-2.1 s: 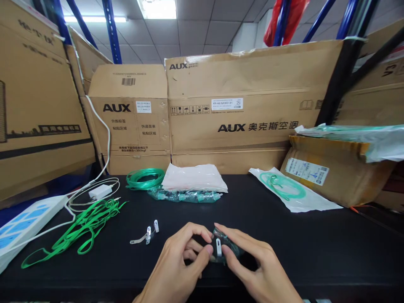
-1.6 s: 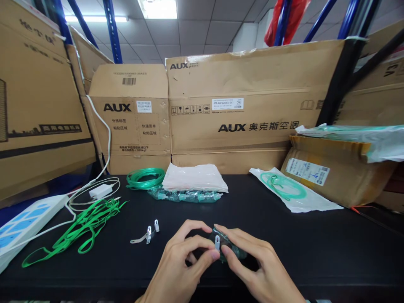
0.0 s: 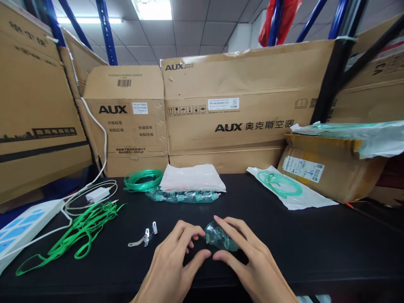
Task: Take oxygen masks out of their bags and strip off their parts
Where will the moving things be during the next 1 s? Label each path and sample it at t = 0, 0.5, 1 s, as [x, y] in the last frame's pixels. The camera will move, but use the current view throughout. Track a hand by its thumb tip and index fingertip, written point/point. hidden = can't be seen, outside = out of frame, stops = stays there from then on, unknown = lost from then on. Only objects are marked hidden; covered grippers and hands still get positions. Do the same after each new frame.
left hand: [202, 246]/[205, 235] [206, 248]/[208, 237] [208, 245]/[204, 250]
right hand: [220, 247]/[212, 217] [217, 257]/[215, 227] [220, 249]/[215, 220]

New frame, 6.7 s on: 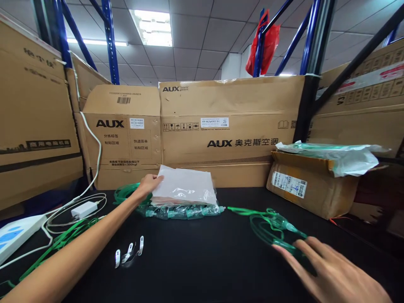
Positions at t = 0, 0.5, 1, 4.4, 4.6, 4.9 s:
coiled green tubing: [259, 234] [270, 247] [267, 249] [168, 221] [140, 166] [139, 190]
clear green oxygen mask: [273, 226] [271, 225] [272, 226] hidden [278, 246] [248, 250]
green elastic strap: [252, 227] [255, 216] [255, 218] hidden [288, 253] [263, 232]
left hand: [166, 178]/[163, 177] [186, 195]/[186, 191] [240, 225]/[233, 216] [154, 185]/[153, 204] [133, 157]/[136, 168] [145, 188]/[141, 190]

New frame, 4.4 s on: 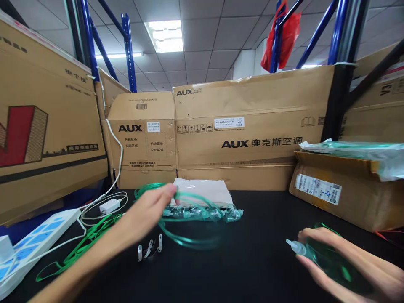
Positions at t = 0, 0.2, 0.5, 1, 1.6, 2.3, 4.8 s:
coiled green tubing: [188, 221] [158, 168] [157, 190] [151, 191] stops
clear green oxygen mask: hidden [309, 256] [273, 257] [231, 262] [240, 266] [233, 279] hidden
green elastic strap: hidden [322, 265] [290, 239] [226, 235] [220, 256] [220, 273] hidden
left hand: [174, 186]/[172, 204] [152, 159]/[154, 169] [162, 189]/[158, 191] [208, 264]/[221, 242] [212, 264]/[217, 261] [218, 267]/[220, 263] unknown

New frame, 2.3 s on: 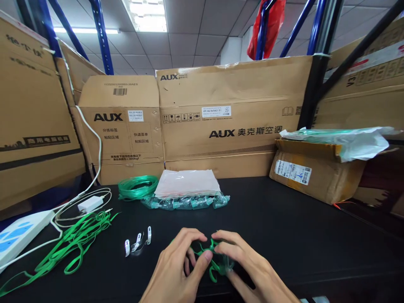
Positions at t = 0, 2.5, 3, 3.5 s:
clear green oxygen mask: [221, 259] hidden hidden [239, 237]
green elastic strap: [209, 255] hidden [133, 277] [81, 223]

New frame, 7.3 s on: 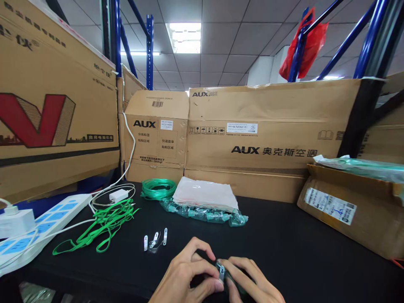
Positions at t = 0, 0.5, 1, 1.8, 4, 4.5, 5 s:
clear green oxygen mask: hidden hidden hidden [233, 263] [243, 219] [237, 220] [238, 221]
metal nose clip: [222, 272] [219, 272] [215, 272] [218, 275] [166, 245] stops
left hand: [221, 283]/[219, 287] [219, 279]/[213, 279] [214, 277]/[214, 257] [212, 279]/[216, 242] unknown

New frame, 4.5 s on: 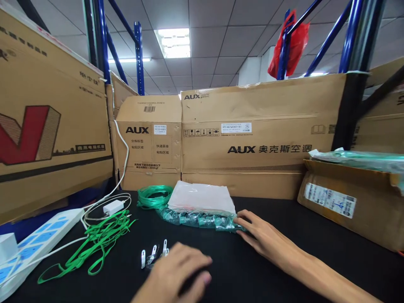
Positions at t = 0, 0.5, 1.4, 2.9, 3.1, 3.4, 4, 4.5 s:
clear green oxygen mask: [239, 225] [239, 226] [228, 224] stops
clear green oxygen mask: [166, 215] [162, 210] [152, 208] hidden [217, 280] [228, 275] stops
metal nose clip: hidden hidden hidden hidden hidden [194, 285] outside outside
right hand: [239, 227]/[233, 227] [242, 229]/[233, 226] [232, 231]/[224, 227] unknown

